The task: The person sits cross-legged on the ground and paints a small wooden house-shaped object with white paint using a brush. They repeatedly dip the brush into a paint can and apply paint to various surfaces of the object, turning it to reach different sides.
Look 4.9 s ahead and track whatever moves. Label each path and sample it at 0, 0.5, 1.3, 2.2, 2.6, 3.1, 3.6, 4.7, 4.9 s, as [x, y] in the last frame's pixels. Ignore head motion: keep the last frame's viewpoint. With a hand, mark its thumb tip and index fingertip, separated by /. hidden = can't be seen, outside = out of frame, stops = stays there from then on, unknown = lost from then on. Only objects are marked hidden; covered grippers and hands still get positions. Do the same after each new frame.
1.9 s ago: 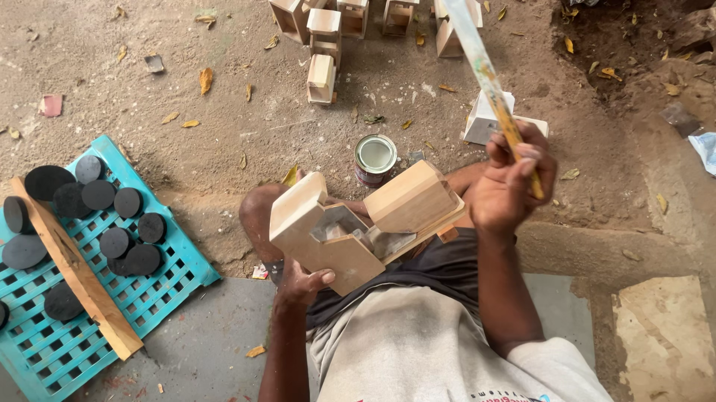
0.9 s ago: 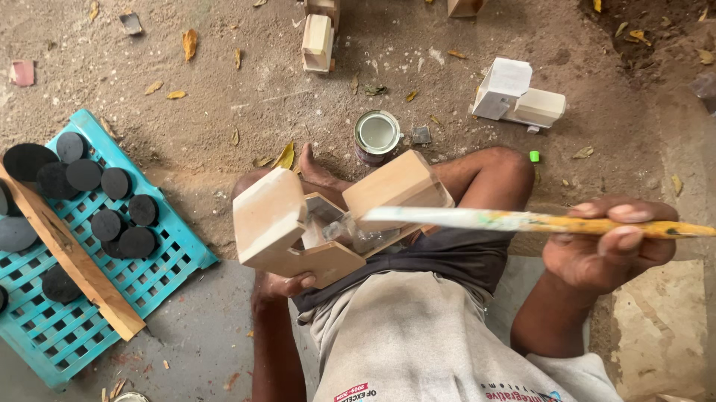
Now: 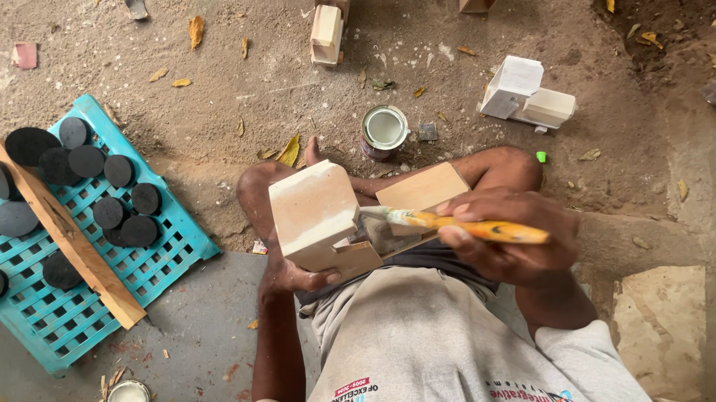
wooden toy truck: [358, 224] [357, 222] [358, 225] [356, 228] [354, 226] [355, 224] [329, 197] [286, 173] [282, 174]
paintbrush with yellow handle: [445, 223] [437, 237] [444, 250] [466, 229] [482, 216] [504, 211] [527, 200] [443, 142] [411, 132]
left hand: [333, 273]/[324, 211] [333, 272]/[321, 203] [331, 273]/[323, 202] [331, 277]/[321, 202] [327, 275]/[317, 200] [325, 275]/[309, 189] [305, 233]/[253, 175] [265, 216]/[264, 188] [263, 216]/[268, 189]
right hand: [452, 227]/[466, 211] [437, 250]/[455, 233] [432, 265]/[453, 244] [483, 234]/[488, 221] [510, 214]/[513, 205] [546, 207]/[550, 195] [617, 193]/[606, 192] [465, 144]/[460, 140] [419, 132]/[421, 128]

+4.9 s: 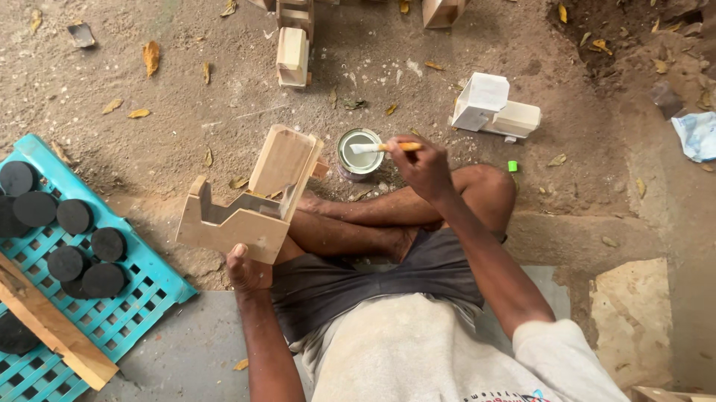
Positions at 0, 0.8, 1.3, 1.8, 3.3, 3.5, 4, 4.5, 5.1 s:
wooden toy truck: [257, 199] [268, 203] [269, 204] [268, 201] [266, 199] [268, 198] [272, 197] [281, 197] [324, 198]
paintbrush with yellow handle: [386, 147] [377, 146] [380, 149] [381, 146] [420, 166] [441, 155] [451, 159] [425, 152] [419, 99]
left hand: [241, 246]/[243, 215] [253, 252]/[227, 217] [256, 252]/[222, 218] [255, 247]/[219, 212] [253, 246]/[218, 209] [253, 244]/[219, 208] [257, 243]/[220, 207] [263, 237]/[222, 199] [297, 241]/[289, 202]
right hand: [394, 147]/[396, 142] [368, 145]/[376, 141] [370, 148]/[378, 145] [377, 142]/[381, 140] [431, 179]/[429, 165] [459, 168]/[458, 155] [510, 167]/[494, 163] [480, 171]/[470, 166] [469, 143]/[455, 134]

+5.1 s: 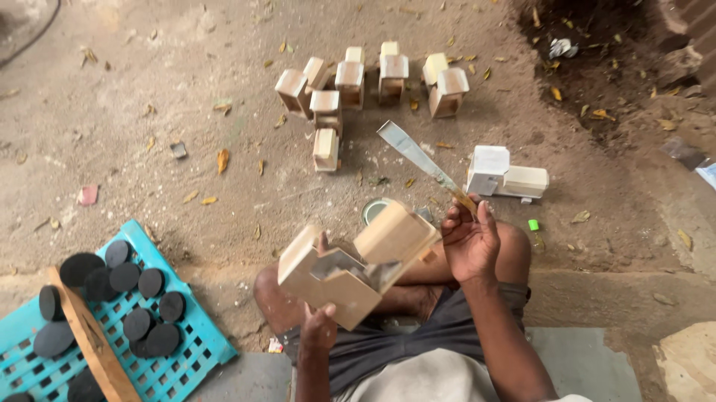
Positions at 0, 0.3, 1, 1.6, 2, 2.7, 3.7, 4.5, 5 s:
wooden toy truck: [356, 266] [372, 273] [376, 274] [373, 264] [360, 236] [349, 210] [348, 219] [342, 226] [335, 222]
paintbrush with yellow handle: [434, 171] [438, 172] [439, 170] [446, 151] [517, 169] [471, 236] [419, 256] [435, 292] [459, 304]
left hand: [331, 308]/[324, 271] [349, 313]/[335, 272] [337, 289]/[316, 265] [291, 275]/[329, 251] [280, 255]/[317, 225] [270, 239]/[302, 207] [268, 247]/[303, 213] [261, 254]/[297, 214] [254, 254]/[290, 215]
right hand: [486, 205]/[472, 198] [490, 207]/[473, 199] [489, 206]/[473, 197] [495, 195]/[476, 188] [557, 219]/[549, 209] [534, 264]/[530, 257] [479, 287]/[483, 279] [499, 322]/[502, 314] [509, 334]/[514, 328]

